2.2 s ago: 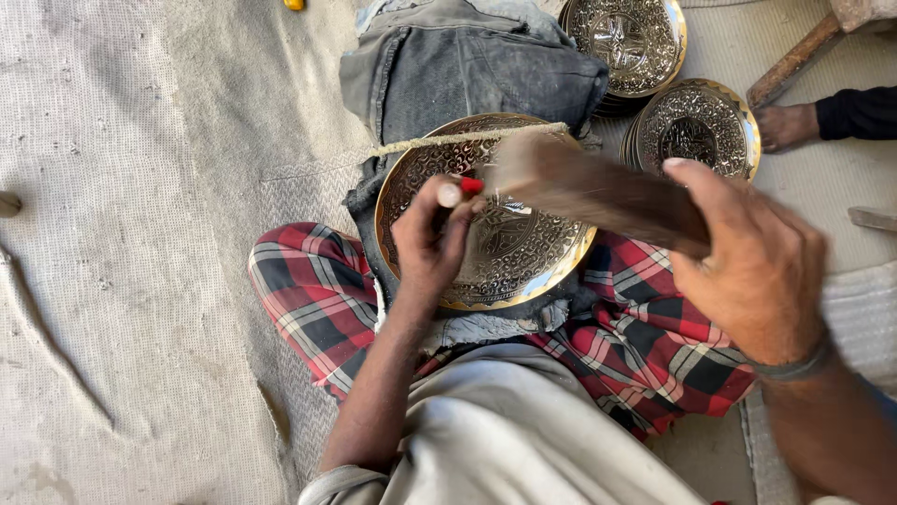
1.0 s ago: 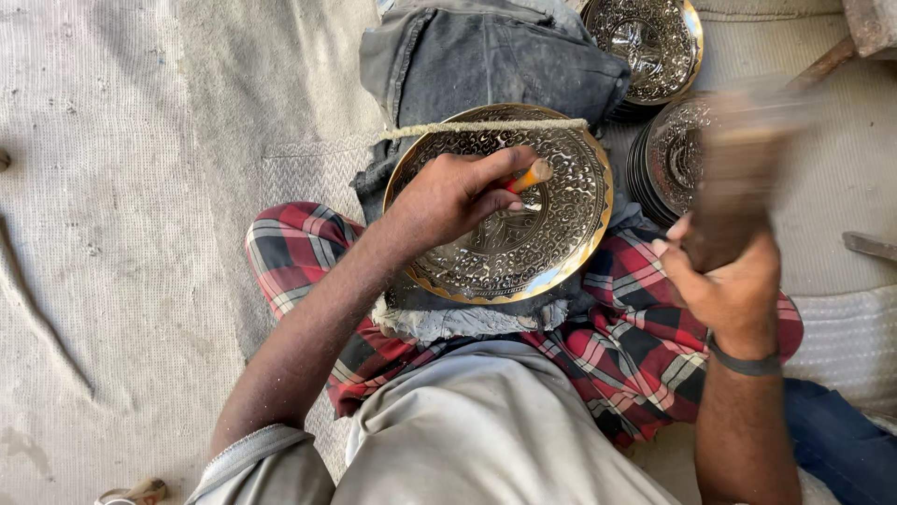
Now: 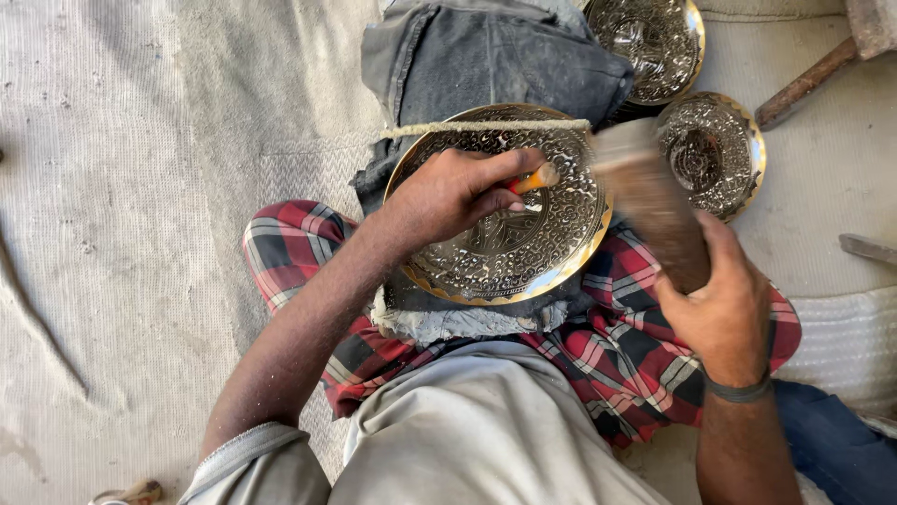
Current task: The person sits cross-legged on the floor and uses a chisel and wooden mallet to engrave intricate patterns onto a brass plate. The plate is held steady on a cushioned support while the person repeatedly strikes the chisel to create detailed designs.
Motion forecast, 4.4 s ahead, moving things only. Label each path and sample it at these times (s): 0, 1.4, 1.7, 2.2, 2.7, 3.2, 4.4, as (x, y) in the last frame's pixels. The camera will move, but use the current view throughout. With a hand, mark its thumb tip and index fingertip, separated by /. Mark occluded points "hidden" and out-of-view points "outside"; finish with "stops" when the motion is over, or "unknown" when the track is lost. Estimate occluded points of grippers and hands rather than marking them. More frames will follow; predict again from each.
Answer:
wooden mallet: (662, 217) (750, 190) (656, 202) (727, 204) (646, 214) (673, 207) (672, 208)
orange-handled chisel: (527, 182) (535, 178) (538, 176) (537, 181) (537, 180) (538, 181) (478, 160)
left hand: (525, 207)/(543, 156) (529, 204)/(547, 154) (527, 203)/(547, 155) (527, 204)/(552, 153) (526, 204)/(554, 160) (527, 201)/(558, 154) (500, 180)/(479, 132)
right hand: (660, 269)/(701, 210) (657, 253)/(690, 212) (657, 260)/(693, 209) (647, 260)/(680, 229) (634, 271)/(669, 221) (636, 272)/(664, 228) (642, 264)/(679, 220)

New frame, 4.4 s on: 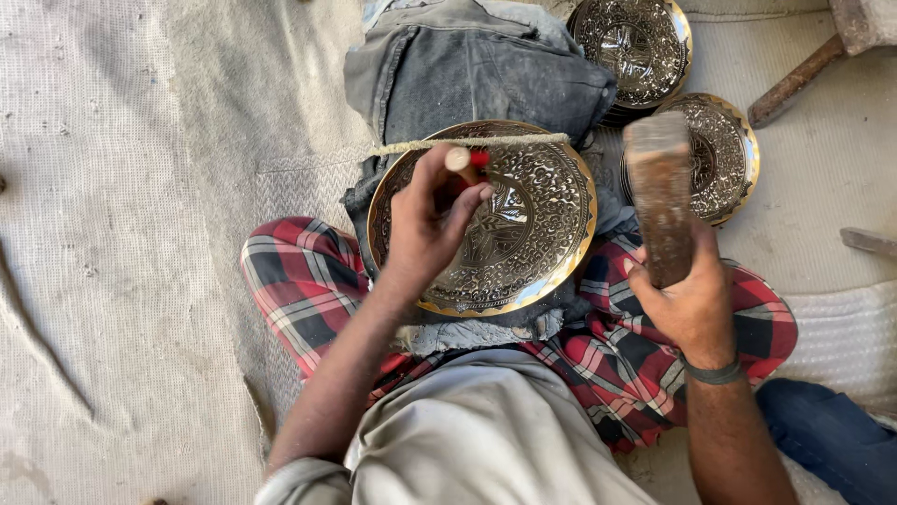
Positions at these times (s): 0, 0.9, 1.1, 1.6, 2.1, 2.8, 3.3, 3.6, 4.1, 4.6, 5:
wooden mallet: (663, 208) (615, 144) (619, 143) (614, 180) (632, 152) (757, 144) (633, 157) (649, 158) (631, 187) (644, 223) (870, 328)
orange-handled chisel: (465, 170) (472, 173) (476, 174) (479, 173) (483, 172) (487, 174) (487, 178) (488, 180) (490, 179) (489, 184) (335, 131)
left hand: (488, 188)/(464, 143) (484, 192)/(473, 175) (485, 193)/(475, 168) (492, 194)/(476, 153) (494, 195)/(480, 151) (496, 196)/(483, 152) (497, 201)/(485, 151) (499, 202)/(487, 155) (496, 201)/(489, 155) (493, 202)/(490, 161) (337, 150)/(327, 125)
right hand: (636, 264)/(670, 219) (659, 223)/(659, 117) (671, 236)/(678, 125) (688, 232)/(667, 144) (679, 246)/(692, 140) (673, 223)/(693, 154) (679, 232)/(682, 144) (679, 225)/(701, 143) (670, 247)/(686, 166) (663, 260)/(665, 181) (783, 335)/(815, 335)

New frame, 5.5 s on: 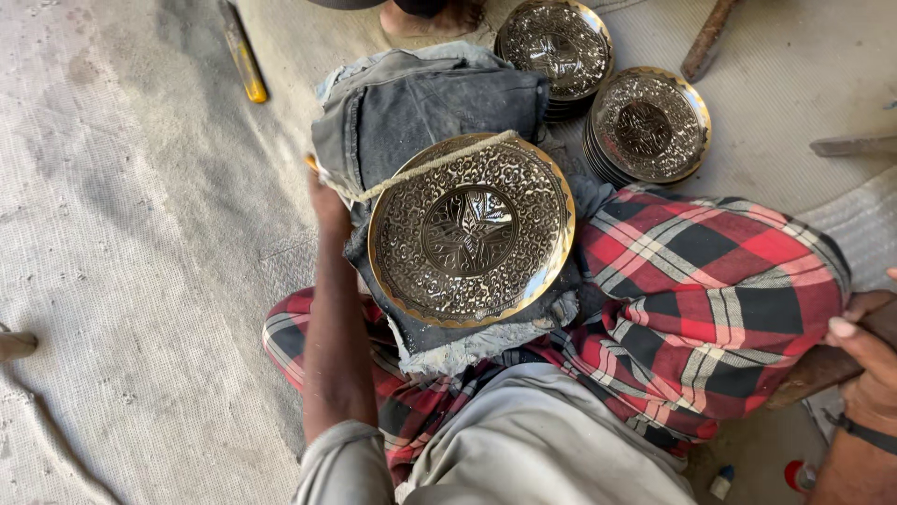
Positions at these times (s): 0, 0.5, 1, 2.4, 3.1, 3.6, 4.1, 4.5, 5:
wooden mallet: (834, 362) hidden hidden (764, 414) (764, 414) (764, 414) (704, 408) (683, 333) (733, 190)
orange-handled chisel: (311, 163) (341, 193) (317, 218) (380, 191) (343, 217) (384, 182) (445, 228) (498, 194) (511, 186)
large engraved brass plate: (471, 230) (471, 230) (471, 230) (487, 243) (471, 251) (483, 246) (476, 254) stops
beige rope: (435, 163) (427, 164) (425, 171) (522, 184) (491, 150) (480, 150) (510, 161) stops
left hand: (337, 164)/(327, 153) (365, 209)/(353, 185) (336, 231)/(322, 208) (417, 204)/(388, 168) (385, 203)/(367, 189) (416, 190)/(376, 168) (474, 244)/(455, 213) (518, 216)/(493, 169) (518, 214)/(506, 172)
right hand: (822, 313)/(879, 276) (795, 347)/(828, 322) (740, 428)/(754, 409) (656, 247)/(656, 231) (590, 181)/(566, 162) (529, 145)/(530, 126) (666, 370)/(684, 323) (660, 346)/(659, 327) (691, 271)/(706, 219)

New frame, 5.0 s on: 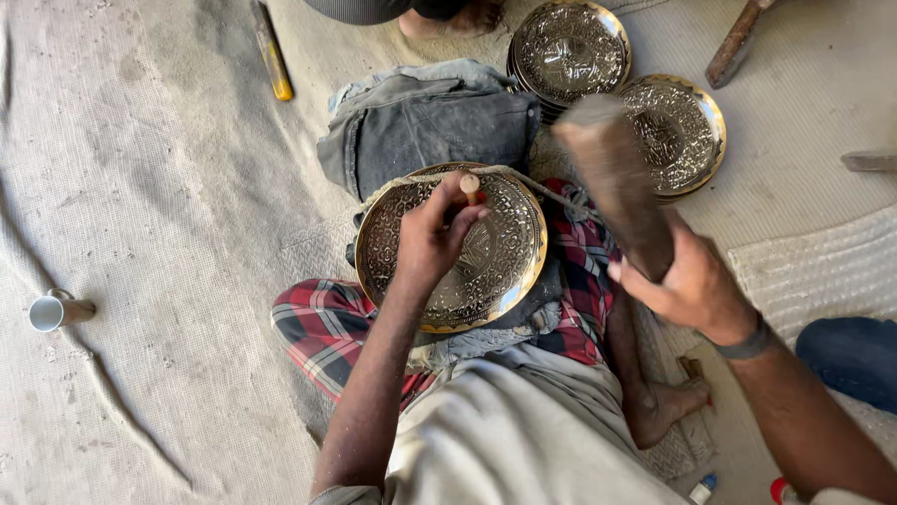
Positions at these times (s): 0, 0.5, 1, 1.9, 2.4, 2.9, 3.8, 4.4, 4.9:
wooden mallet: (628, 203) (624, 133) (584, 152) (616, 112) (564, 175) (658, 94) (585, 167) (577, 163) (579, 152)
right hand: (621, 267)/(636, 223) (624, 194)/(631, 133) (628, 209)/(628, 138) (609, 198)/(613, 154) (626, 215)/(609, 151) (618, 185)/(628, 161) (622, 215)/(621, 153) (621, 218)/(622, 154) (613, 213)/(615, 144)

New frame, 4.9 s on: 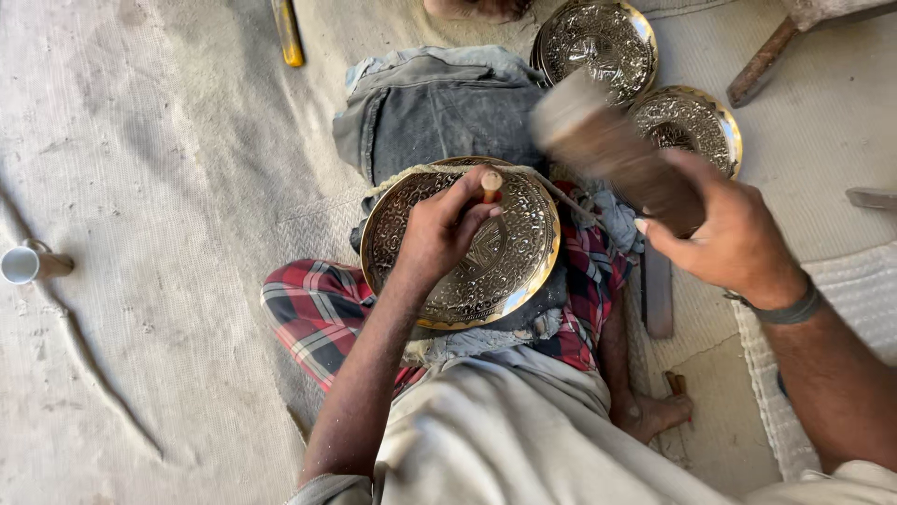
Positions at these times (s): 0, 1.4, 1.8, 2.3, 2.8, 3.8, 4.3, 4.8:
wooden mallet: (631, 166) (633, 203) (642, 199) (672, 158) (624, 202) (622, 195) (658, 177) (643, 182)
right hand: (645, 228)/(660, 157) (671, 235)/(657, 175) (660, 225)/(656, 178) (640, 228)/(652, 193) (653, 240)/(647, 178) (652, 247)/(654, 186) (640, 243)/(660, 186) (643, 243)/(662, 190)

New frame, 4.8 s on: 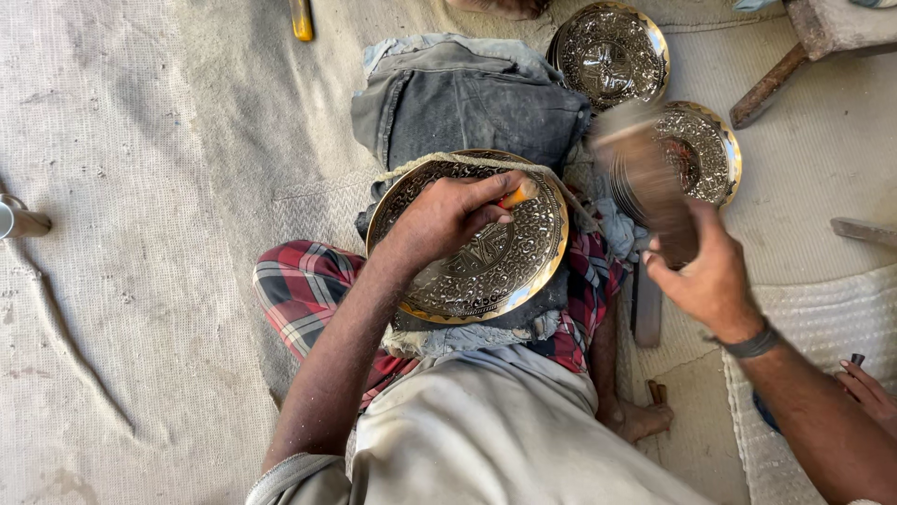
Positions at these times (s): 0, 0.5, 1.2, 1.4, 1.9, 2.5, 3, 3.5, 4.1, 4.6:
wooden mallet: (655, 194) (622, 224) (680, 215) (680, 215) (609, 252) (603, 208) (663, 125) (664, 142) (656, 200) (690, 151)
orange-handled chisel: (514, 198) (515, 203) (515, 206) (516, 208) (517, 210) (489, 185) (491, 184) stops
left hand: (511, 222)/(523, 175) (509, 224)/(525, 181) (509, 228)/(527, 186) (509, 228)/(527, 184) (510, 231)/(524, 193) (499, 207)/(489, 169) (498, 204)/(487, 166) stops
right hand: (649, 253)/(673, 202) (637, 269)/(656, 223) (626, 273)/(662, 224) (626, 274)/(663, 226) (611, 303)/(633, 264) (618, 265)/(644, 203) (659, 200)/(690, 119) (660, 207)/(686, 132) (693, 231)/(680, 160) (677, 207)/(700, 142)

